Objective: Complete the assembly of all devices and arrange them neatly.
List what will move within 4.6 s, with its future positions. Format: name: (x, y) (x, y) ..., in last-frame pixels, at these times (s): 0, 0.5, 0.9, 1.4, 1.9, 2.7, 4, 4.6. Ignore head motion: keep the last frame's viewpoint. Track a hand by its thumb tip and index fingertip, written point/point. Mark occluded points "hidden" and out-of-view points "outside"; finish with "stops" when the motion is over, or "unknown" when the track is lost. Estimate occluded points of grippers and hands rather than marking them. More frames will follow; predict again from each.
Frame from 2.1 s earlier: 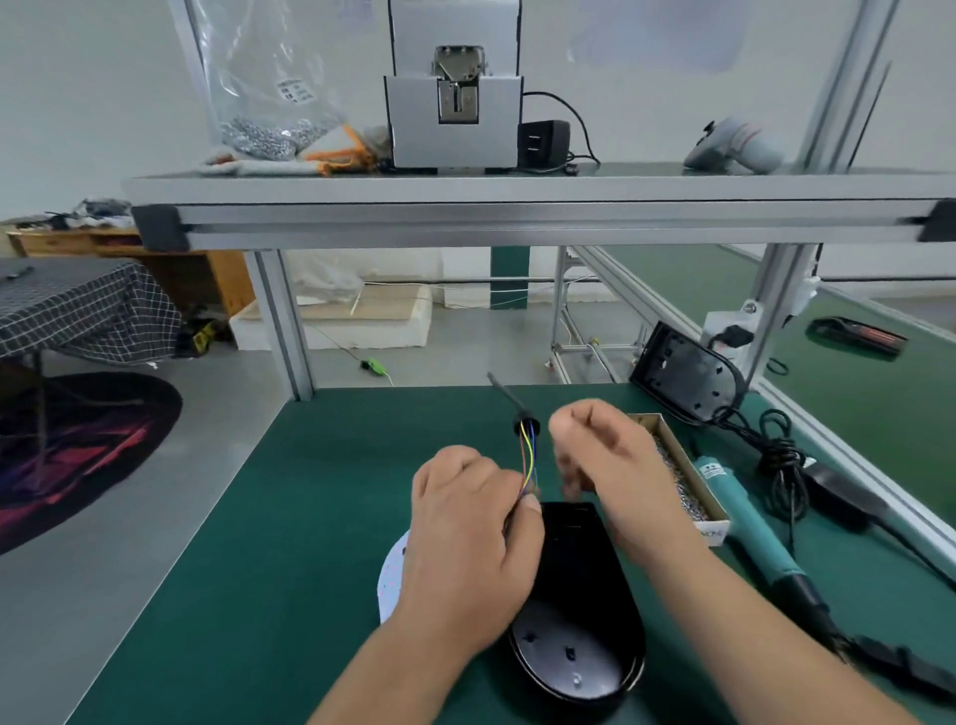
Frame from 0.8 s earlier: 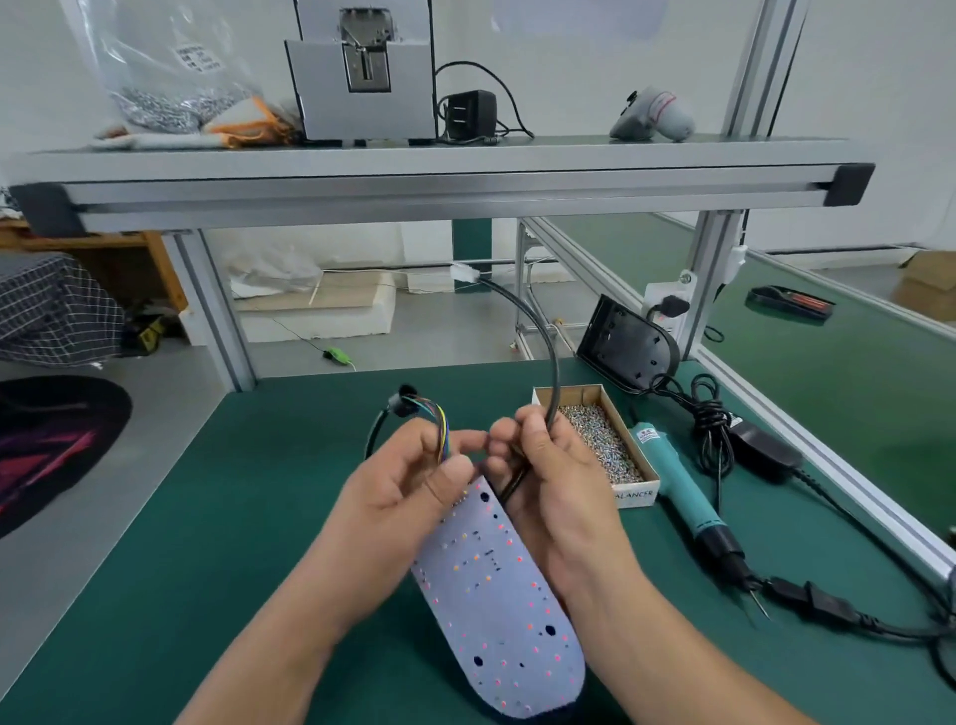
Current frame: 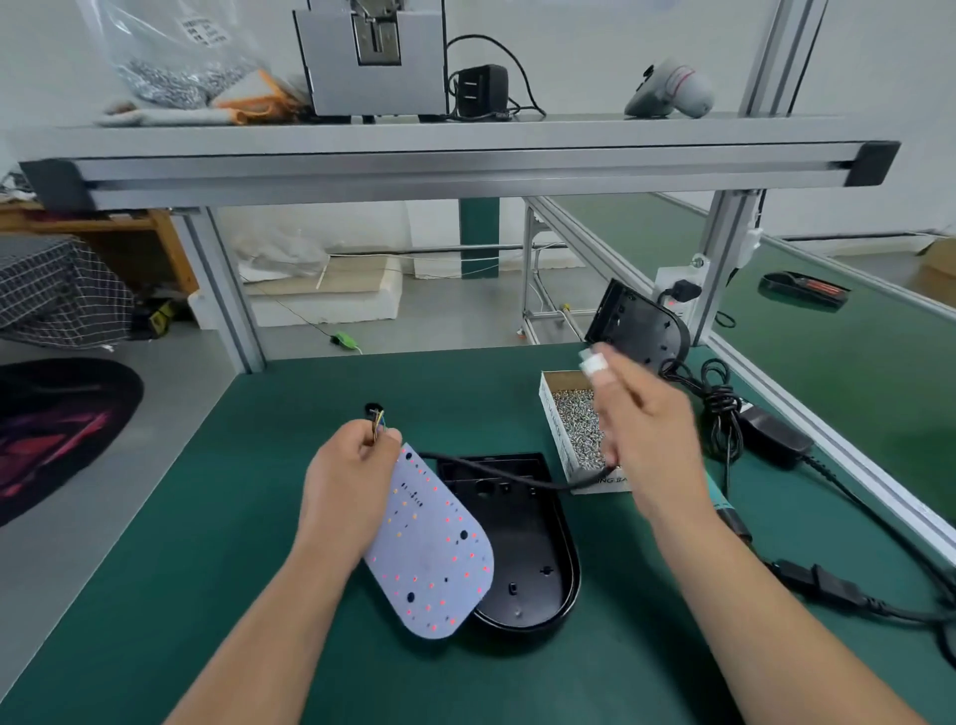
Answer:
white LED circuit board with attached cable: (427, 541) (446, 572) (439, 585) (446, 589) (448, 589) (433, 567) (439, 564) (501, 540)
black plastic lamp housing: (511, 538) (511, 538) (511, 538) (523, 542) (520, 534) (505, 500) (493, 516) (516, 437)
left hand: (390, 430)/(371, 462) (431, 453)/(396, 475) (445, 444)/(397, 480) (458, 456)/(416, 473) (465, 430)/(438, 466) (439, 427)/(411, 465) (432, 406)/(445, 390) (447, 427)/(463, 438)
right hand: (598, 372)/(594, 351) (507, 451)/(520, 454) (506, 465)/(516, 469) (500, 461)/(505, 466) (493, 439)/(503, 441) (589, 420)/(558, 391) (510, 474)/(494, 464) (539, 428)/(550, 440)

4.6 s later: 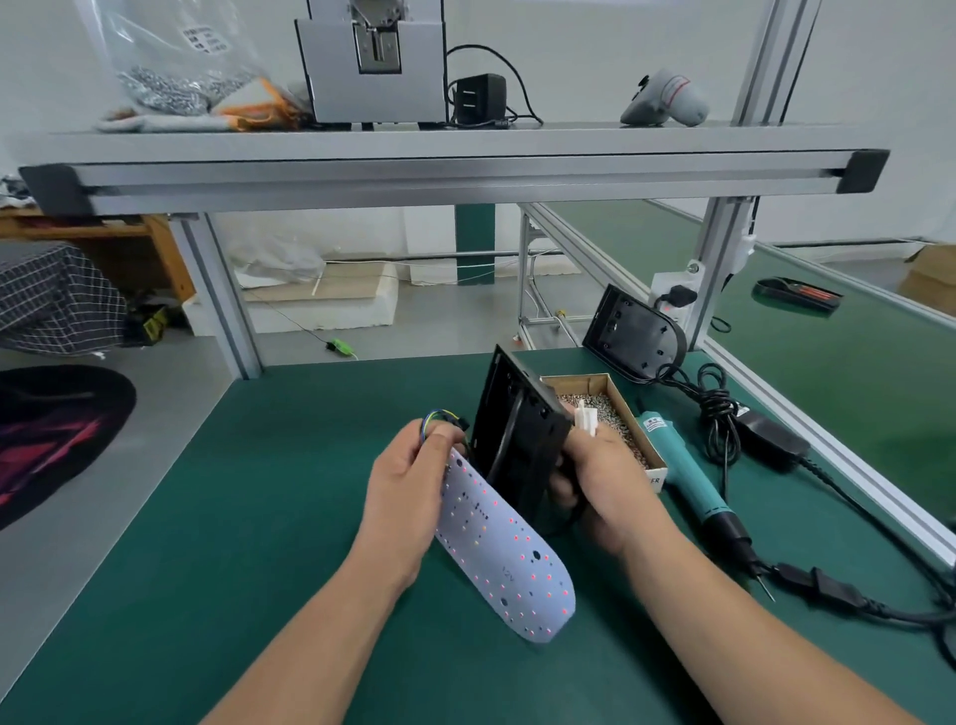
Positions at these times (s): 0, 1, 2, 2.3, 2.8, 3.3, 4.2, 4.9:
white LED circuit board with attached cable: (502, 546) (479, 545) (477, 520) (462, 540) (524, 536) (525, 541) (517, 552) (604, 535)
black plastic lamp housing: (517, 441) (469, 455) (443, 430) (439, 426) (485, 425) (468, 462) (443, 471) (453, 470)
left hand: (447, 432)/(463, 443) (424, 456)/(430, 462) (397, 422)/(389, 443) (416, 419)/(394, 391) (428, 423)/(450, 386) (464, 419)/(447, 380) (442, 414)/(486, 415) (420, 413)/(485, 415)
right hand: (539, 433)/(550, 445) (560, 403)/(546, 396) (524, 424)/(524, 381) (437, 474)/(445, 418) (453, 407)/(452, 394) (484, 416)/(458, 403) (474, 408)/(470, 401) (473, 413)/(458, 380)

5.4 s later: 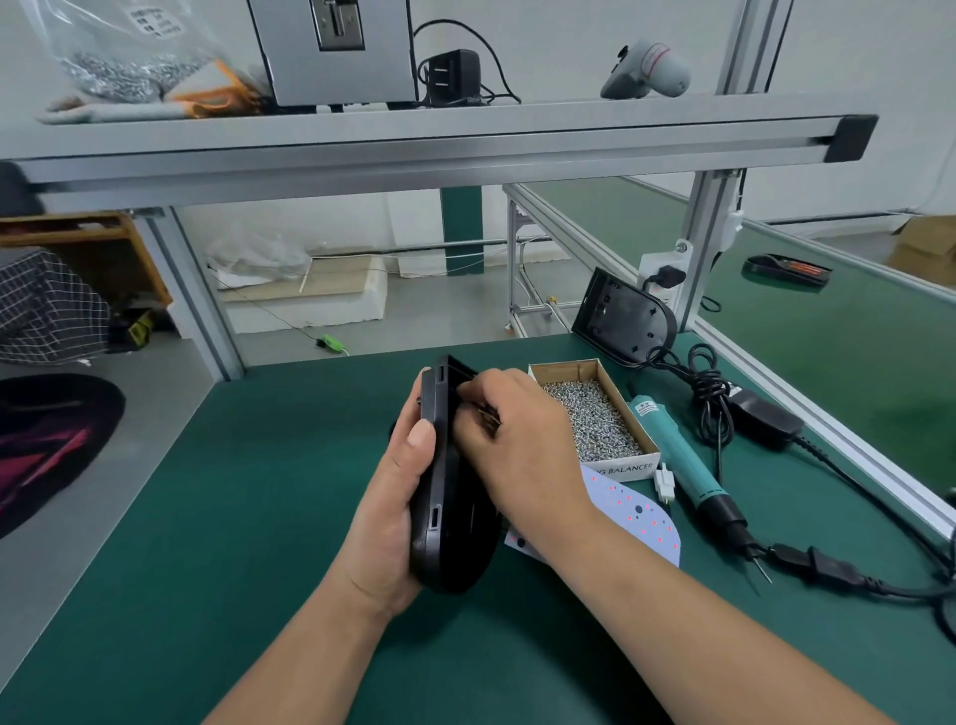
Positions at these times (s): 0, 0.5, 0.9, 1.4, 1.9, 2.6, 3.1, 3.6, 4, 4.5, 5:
white LED circuit board with attached cable: (600, 520) (594, 533) (596, 529) (596, 516) (567, 553) (545, 558) (520, 547) (493, 620) (512, 518) (475, 480) (449, 457)
black plastic lamp housing: (451, 475) (446, 474) (453, 476) (454, 478) (477, 485) (448, 488) (433, 472) (455, 481) (470, 505) (417, 472) (402, 455)
left hand: (448, 419)/(464, 390) (442, 416)/(461, 383) (448, 418)/(465, 394) (459, 442)/(447, 384) (472, 439)/(453, 390) (434, 463)/(453, 409) (399, 456)/(418, 431) (428, 456)/(447, 448) (447, 428)/(468, 426) (421, 445)/(407, 417) (321, 398)/(378, 396)
right hand: (464, 410)/(458, 401) (452, 415)/(451, 398) (457, 405)/(448, 391) (465, 406)/(457, 402) (475, 428)/(437, 418) (463, 408)/(456, 412) (539, 401)/(516, 397) (455, 453)/(441, 468) unknown

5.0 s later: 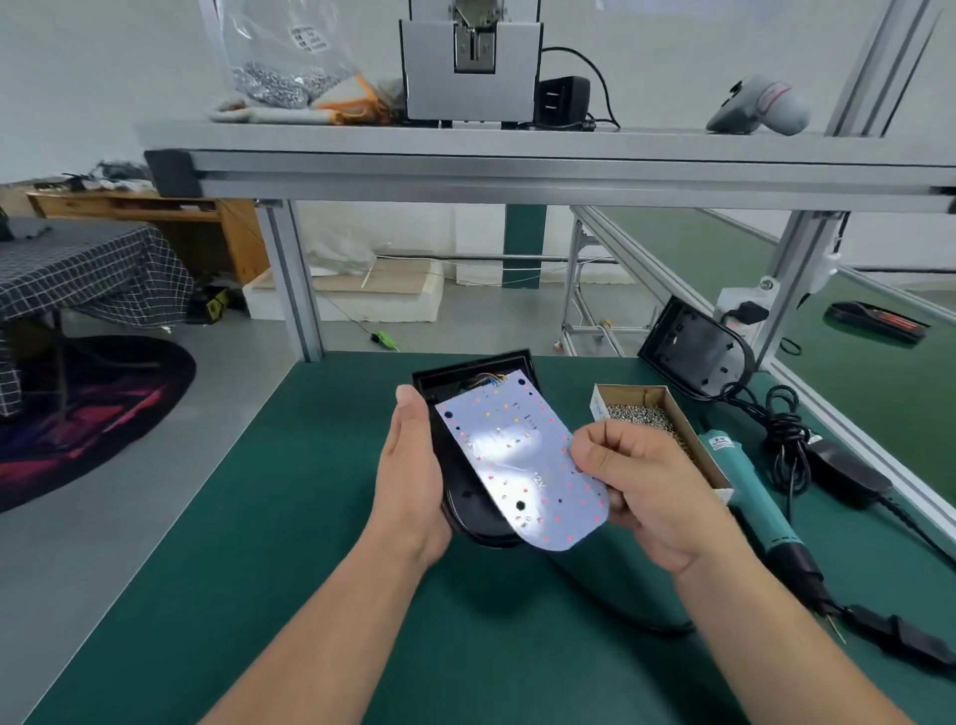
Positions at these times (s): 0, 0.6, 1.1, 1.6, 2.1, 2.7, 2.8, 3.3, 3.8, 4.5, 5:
white LED circuit board with attached cable: (521, 460) (510, 461) (534, 435) (541, 439) (548, 505) (465, 485) (454, 448) (481, 479) (444, 428) (483, 490) (500, 498)
black plastic lamp housing: (475, 451) (510, 456) (536, 432) (542, 436) (548, 502) (476, 470) (477, 477) (489, 470) (469, 501) (506, 493) (508, 499)
left hand: (411, 388)/(457, 393) (501, 433)/(464, 378) (535, 473)/(528, 429) (525, 470)/(514, 435) (522, 448)/(510, 438) (454, 415)/(495, 431) (461, 420)/(495, 426) (457, 408)/(506, 418) (464, 416)/(528, 421) (481, 398)/(521, 401) (474, 416)/(528, 419)
right hand: (572, 452)/(578, 464) (545, 468)/(584, 469) (574, 436)/(587, 466) (567, 433)/(567, 429) (573, 434)/(573, 420) (521, 496)/(508, 460) (537, 461)/(542, 432) (533, 450)/(506, 425) (547, 459)/(553, 465) (554, 431)/(555, 434) (575, 421)/(565, 423)

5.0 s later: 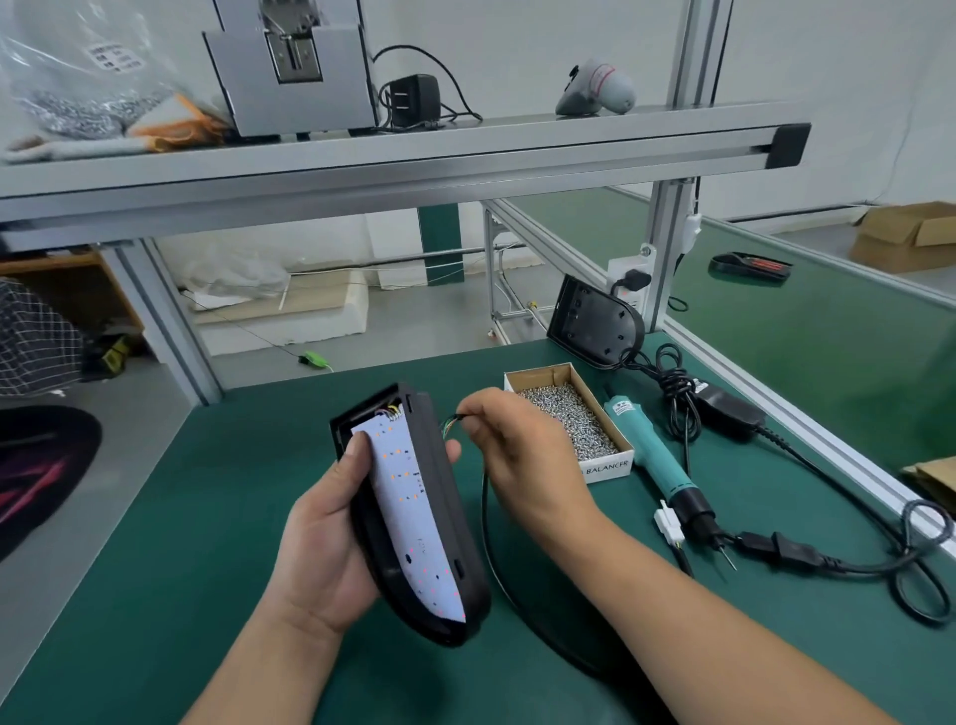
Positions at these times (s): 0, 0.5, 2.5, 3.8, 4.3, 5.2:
white LED circuit board with attached cable: (408, 511) (400, 516) (372, 454) hidden hidden hidden
black plastic lamp housing: (415, 511) (415, 511) (420, 538) (416, 554) stops
left hand: (367, 435)/(425, 427) (362, 425)/(412, 420) (403, 449)/(409, 436) (423, 492)/(432, 466) (432, 486)/(437, 459) (419, 473)/(428, 448)
right hand: (471, 418)/(463, 422) (479, 419)/(475, 424) (455, 429)/(467, 448) (441, 453)/(424, 431) (434, 458)/(429, 440) (438, 449)/(417, 430)

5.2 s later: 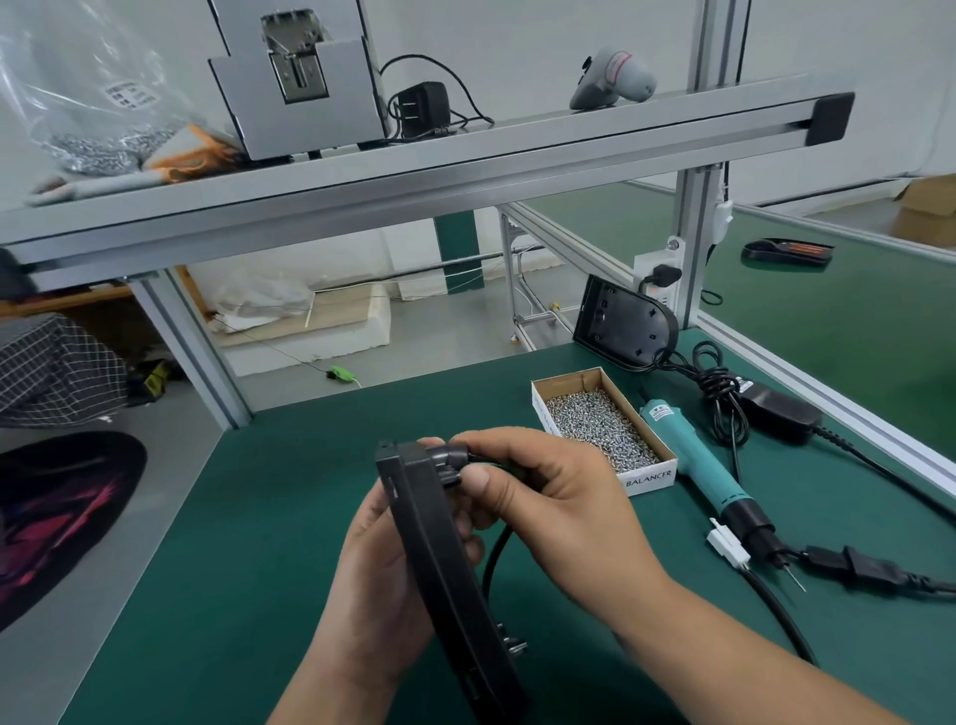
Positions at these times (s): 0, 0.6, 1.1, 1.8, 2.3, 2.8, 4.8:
black plastic lamp housing: (448, 583) (467, 569) (464, 566) (460, 562) (448, 559) (458, 580) hidden
left hand: (448, 504)/(456, 469) (431, 485)/(447, 449) unknown
right hand: (467, 472)/(443, 453) (478, 458)/(458, 429) (478, 465)/(461, 437) (492, 452)/(466, 446) (492, 467)/(466, 433) (486, 465)/(474, 455) (477, 470)/(462, 457)

